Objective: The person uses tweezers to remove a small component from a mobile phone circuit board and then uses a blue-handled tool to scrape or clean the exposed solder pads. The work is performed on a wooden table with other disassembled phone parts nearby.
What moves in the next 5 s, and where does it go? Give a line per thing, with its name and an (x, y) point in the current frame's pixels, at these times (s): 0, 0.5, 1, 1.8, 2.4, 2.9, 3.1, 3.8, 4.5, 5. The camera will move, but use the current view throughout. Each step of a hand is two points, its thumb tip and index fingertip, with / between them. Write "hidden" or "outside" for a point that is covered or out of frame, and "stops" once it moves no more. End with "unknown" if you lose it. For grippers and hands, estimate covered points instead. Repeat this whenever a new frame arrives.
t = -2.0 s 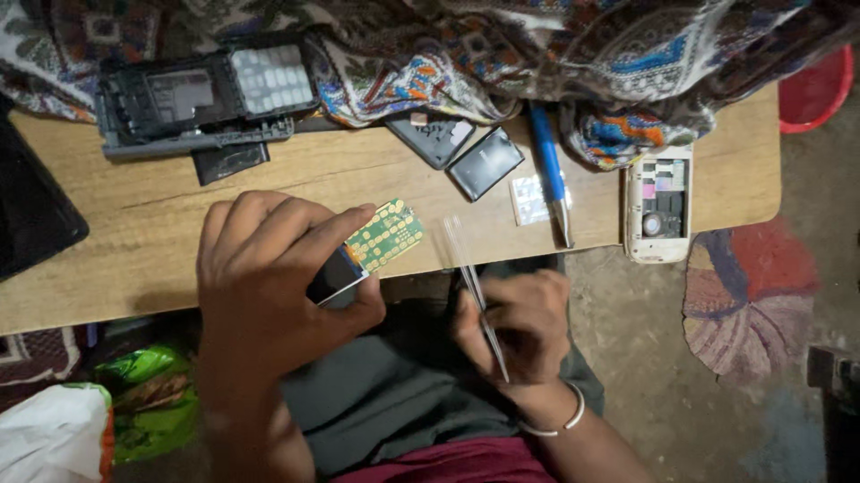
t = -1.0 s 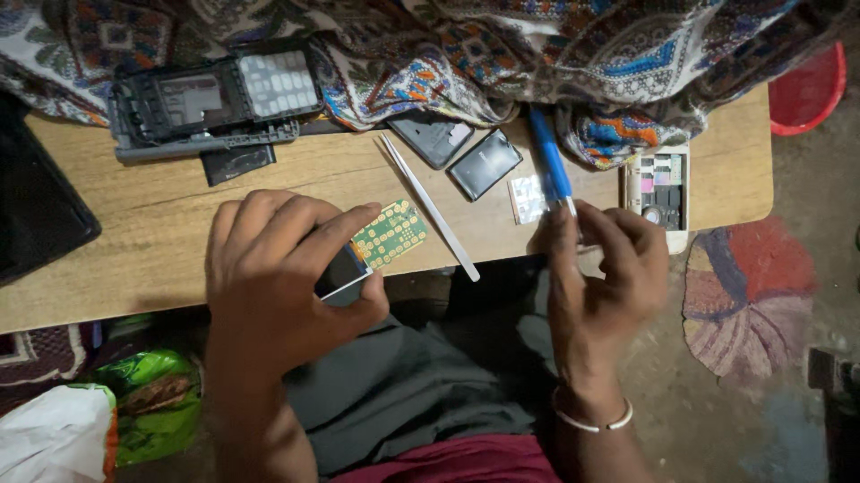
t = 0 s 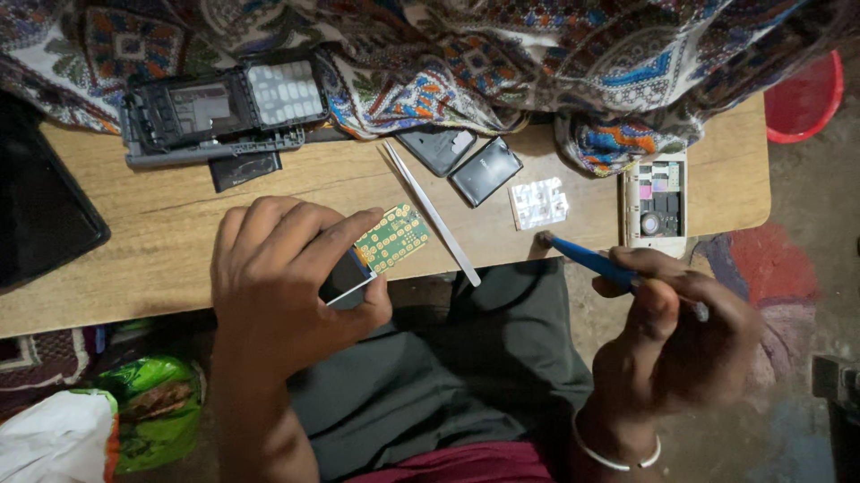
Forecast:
blue-handled double-ended brush: (613, 272) (612, 272) (473, 329) (437, 330) (471, 321) (453, 310) (478, 313) (477, 319) (486, 296) (459, 311)
right hand: (669, 295)/(688, 286) (604, 254)/(700, 231) (445, 309)/(463, 291) (421, 302)/(436, 292) (430, 283)/(444, 269) (432, 284)/(447, 268) (442, 283)/(457, 265) (439, 286)/(454, 268) (441, 276)/(452, 260) (430, 287)/(445, 271)

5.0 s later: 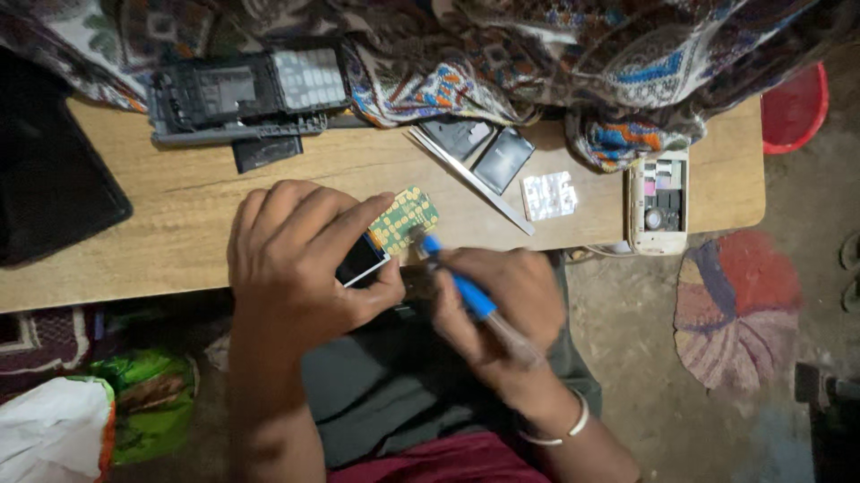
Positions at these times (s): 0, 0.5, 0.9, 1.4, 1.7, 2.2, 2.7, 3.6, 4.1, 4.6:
blue-handled double-ended brush: (474, 297) (503, 269) (492, 294) (477, 296) (467, 294) (470, 302) (466, 295) (465, 295) (460, 269) (495, 245)
left hand: (385, 256)/(388, 200) (381, 255)/(385, 201) (383, 255)/(388, 199) (382, 253)/(384, 197) (382, 256)/(388, 187) (394, 250)/(367, 158) (386, 250)/(364, 156) (385, 245)/(371, 155) stops
right hand: (445, 274)/(461, 259) (464, 258)/(476, 244) (454, 267)/(471, 248) (447, 274)/(459, 257) (432, 274)/(452, 255) (425, 279)/(441, 262) (419, 269)/(430, 249) (417, 271)/(429, 251) (431, 252)/(445, 230) (452, 222)/(465, 203)

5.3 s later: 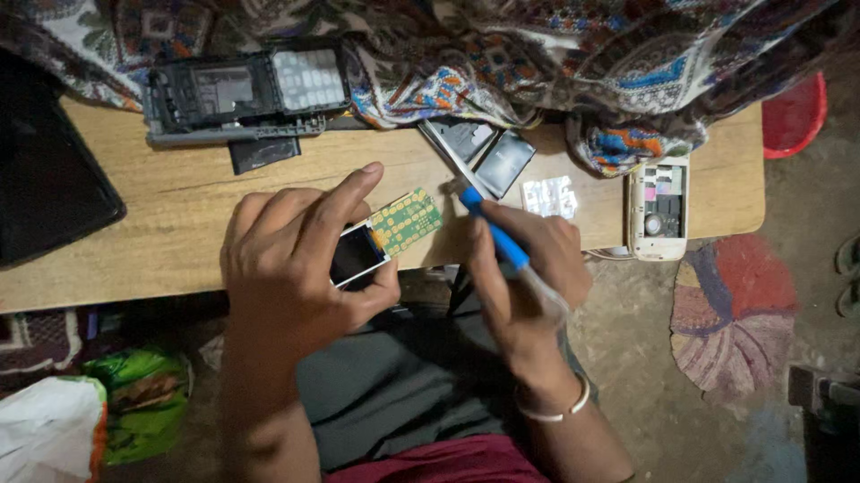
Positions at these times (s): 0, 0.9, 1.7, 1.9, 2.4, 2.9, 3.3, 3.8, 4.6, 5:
blue-handled double-ended brush: (511, 251) (506, 273) (501, 280) (486, 259) (557, 262) (508, 225) (424, 172) (419, 180) stops
left hand: (376, 255)/(374, 170) (381, 258)/(392, 202) (382, 265)/(395, 202) (383, 264)/(394, 203) (382, 268)/(393, 204) (379, 258)/(396, 204) (382, 257)/(398, 203) (382, 257)/(398, 206) (381, 259)/(394, 203) (387, 261)/(391, 209)
right hand: (466, 232)/(483, 211) (466, 241)/(482, 229) (468, 253)/(480, 240) (458, 239)/(473, 223) (540, 244)/(574, 244) (513, 251)/(542, 241) (464, 232)/(480, 200) (494, 225)/(506, 201) (489, 222)/(502, 197) (498, 235)/(512, 207)

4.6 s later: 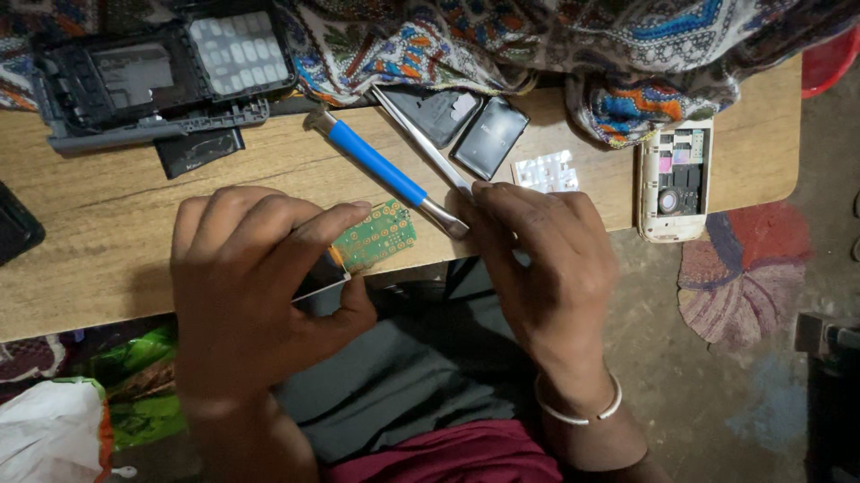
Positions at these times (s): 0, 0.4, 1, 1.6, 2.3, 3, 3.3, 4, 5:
green phone circuit board with screen: (352, 248) (353, 249) (285, 272) (246, 307) (347, 250) stops
metal tweezers: (441, 162) (446, 181) (554, 235) (591, 253) (615, 263) (629, 286) (477, 288) (469, 283) (467, 284)
left hand: (348, 268)/(354, 207) (356, 270)/(353, 212) (270, 332)/(258, 213) (157, 349)/(292, 306) (350, 283)/(344, 213) (380, 263)/(353, 201) (375, 268)/(350, 210) (376, 265)/(352, 208) (383, 268)/(351, 209)
right hand: (473, 216)/(485, 189) (485, 230)/(498, 199) (622, 264)/(662, 249) (649, 281)/(689, 256) (694, 293)/(747, 260) (597, 285)/(597, 241) (455, 278)/(489, 278) (448, 273)/(468, 270) (441, 281)/(465, 279)

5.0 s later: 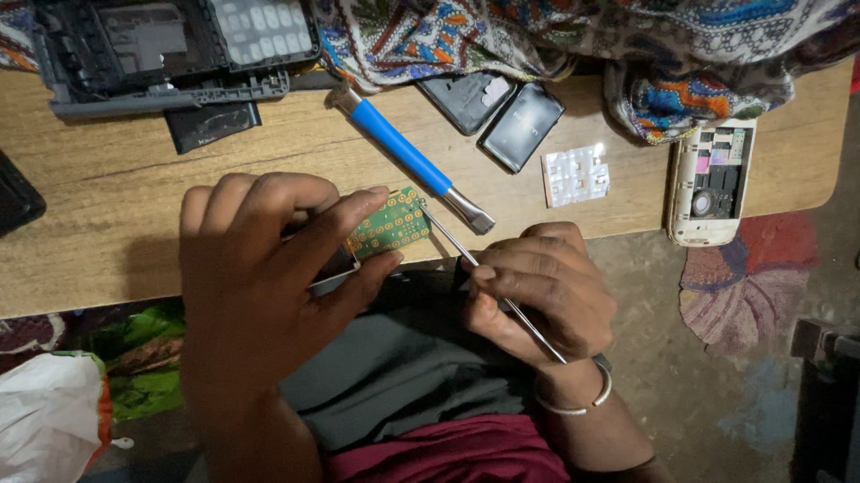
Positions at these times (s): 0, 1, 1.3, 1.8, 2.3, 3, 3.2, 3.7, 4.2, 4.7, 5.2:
metal tweezers: (492, 282) (491, 282) (488, 280) (489, 279) (491, 279) (484, 291) (469, 287) (473, 292) (477, 284) stops
right hand: (465, 277)/(490, 276) (467, 273)/(490, 271) (464, 274)/(484, 270) (465, 285)/(484, 275) (470, 285)/(487, 278) (463, 303)/(471, 293) (463, 299)/(470, 292) (453, 293)/(475, 291) (458, 284)/(480, 281) stops

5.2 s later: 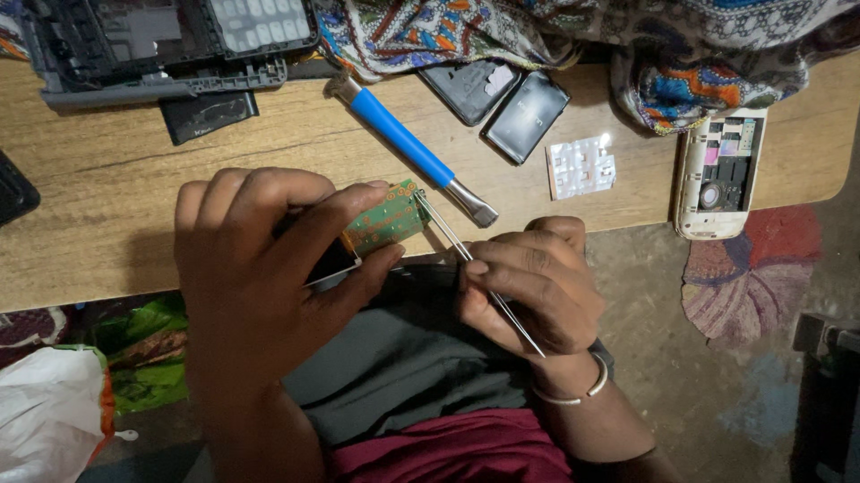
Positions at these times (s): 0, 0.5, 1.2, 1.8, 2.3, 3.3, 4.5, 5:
metal tweezers: (481, 275) (484, 275) (484, 276) (487, 274) (480, 276) (482, 278) (495, 285) (495, 283)

